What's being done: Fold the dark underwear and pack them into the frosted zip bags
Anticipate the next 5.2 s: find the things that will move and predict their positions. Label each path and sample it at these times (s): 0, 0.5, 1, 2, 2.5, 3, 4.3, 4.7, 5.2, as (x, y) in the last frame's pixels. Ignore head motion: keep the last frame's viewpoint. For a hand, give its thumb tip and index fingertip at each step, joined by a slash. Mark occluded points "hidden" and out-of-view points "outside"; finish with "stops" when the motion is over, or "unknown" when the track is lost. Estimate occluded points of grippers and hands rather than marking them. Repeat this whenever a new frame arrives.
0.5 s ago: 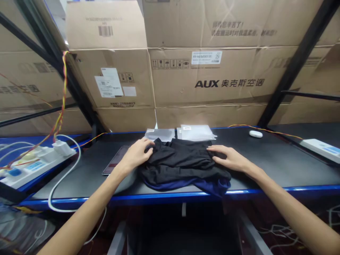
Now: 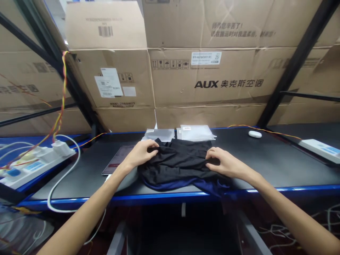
black underwear: (182, 160) (186, 162) (188, 163) (189, 159) (185, 165) stops
frosted zip bag: (159, 135) (159, 135) (159, 135) (159, 135) (159, 135) (159, 135) (190, 146) (187, 146) (186, 146)
left hand: (158, 151)/(159, 150) (152, 170)/(157, 171) (161, 159)/(162, 163) (172, 141)/(174, 137) (180, 163)/(183, 150) (178, 163)/(181, 151) (184, 152)/(192, 147) (162, 155)/(174, 144) (167, 153)/(169, 155)
right hand: (208, 164)/(207, 162) (224, 165)/(224, 171) (222, 156)/(219, 156) (207, 144)/(207, 143) (191, 162)/(186, 149) (192, 168)/(186, 152) (203, 161)/(195, 154) (205, 156)/(199, 154) (201, 151)/(198, 141)

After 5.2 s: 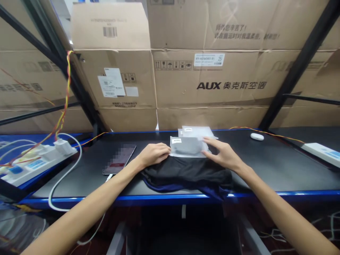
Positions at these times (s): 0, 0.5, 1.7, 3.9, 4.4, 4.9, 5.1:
black underwear: (186, 169) (186, 169) (186, 169) (190, 162) (191, 158) (193, 157) (193, 157)
frosted zip bag: (188, 147) (190, 145) (185, 143) (192, 133) (195, 132) stops
left hand: (168, 153)/(170, 155) (168, 154)/(170, 155) (163, 146)/(169, 145) (165, 168)/(187, 163) (172, 156)/(185, 147) (175, 162)/(193, 152) (174, 157)/(188, 153)
right hand: (203, 153)/(200, 142) (173, 158)/(177, 158) (206, 150)/(209, 155) (209, 139)/(203, 139) (210, 142)/(204, 140) (213, 157)/(206, 153) (213, 163)/(206, 155)

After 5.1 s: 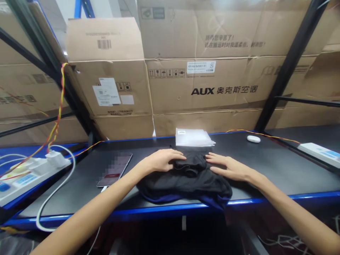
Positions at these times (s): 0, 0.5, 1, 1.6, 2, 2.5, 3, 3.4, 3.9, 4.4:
black underwear: (190, 164) (195, 160) (199, 166) (192, 160) (188, 164) (194, 164) (181, 167) (181, 167) (182, 168) (184, 170)
left hand: (171, 164)/(186, 160) (187, 159)/(190, 152) (207, 172)/(204, 163) (183, 154)/(180, 157) (165, 170)/(164, 167) (188, 168)/(185, 167) (145, 157)/(142, 160) (151, 153)/(158, 149) (155, 160)/(157, 159) (147, 188)/(152, 189)
right hand: (211, 169)/(204, 161) (212, 167)/(205, 158) (211, 161)/(205, 157) (210, 167)/(204, 158) (212, 166)/(204, 158) (212, 166)/(204, 159) (212, 166)/(204, 159) (212, 166)/(204, 158) (208, 170)/(206, 168) (222, 187)/(217, 188)

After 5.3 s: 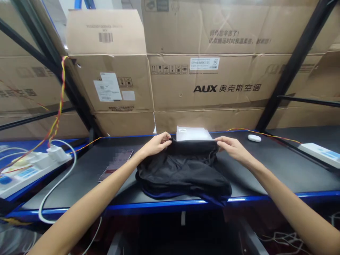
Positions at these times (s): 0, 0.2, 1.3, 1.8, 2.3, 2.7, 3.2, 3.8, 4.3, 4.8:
black underwear: (190, 158) (188, 162) (186, 166) stops
left hand: (172, 142)/(171, 141) (173, 142)/(173, 139) (180, 168)/(182, 152) stops
right hand: (216, 142)/(213, 144) (214, 142)/(211, 142) (191, 168)/(185, 152) stops

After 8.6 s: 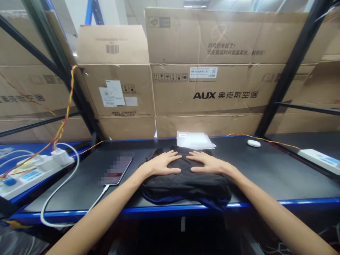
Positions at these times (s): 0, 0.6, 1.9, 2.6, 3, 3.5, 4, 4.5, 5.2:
black underwear: (186, 171) (186, 171) (187, 169) (187, 170) (188, 171) (186, 168) (183, 168) (175, 168) (194, 167)

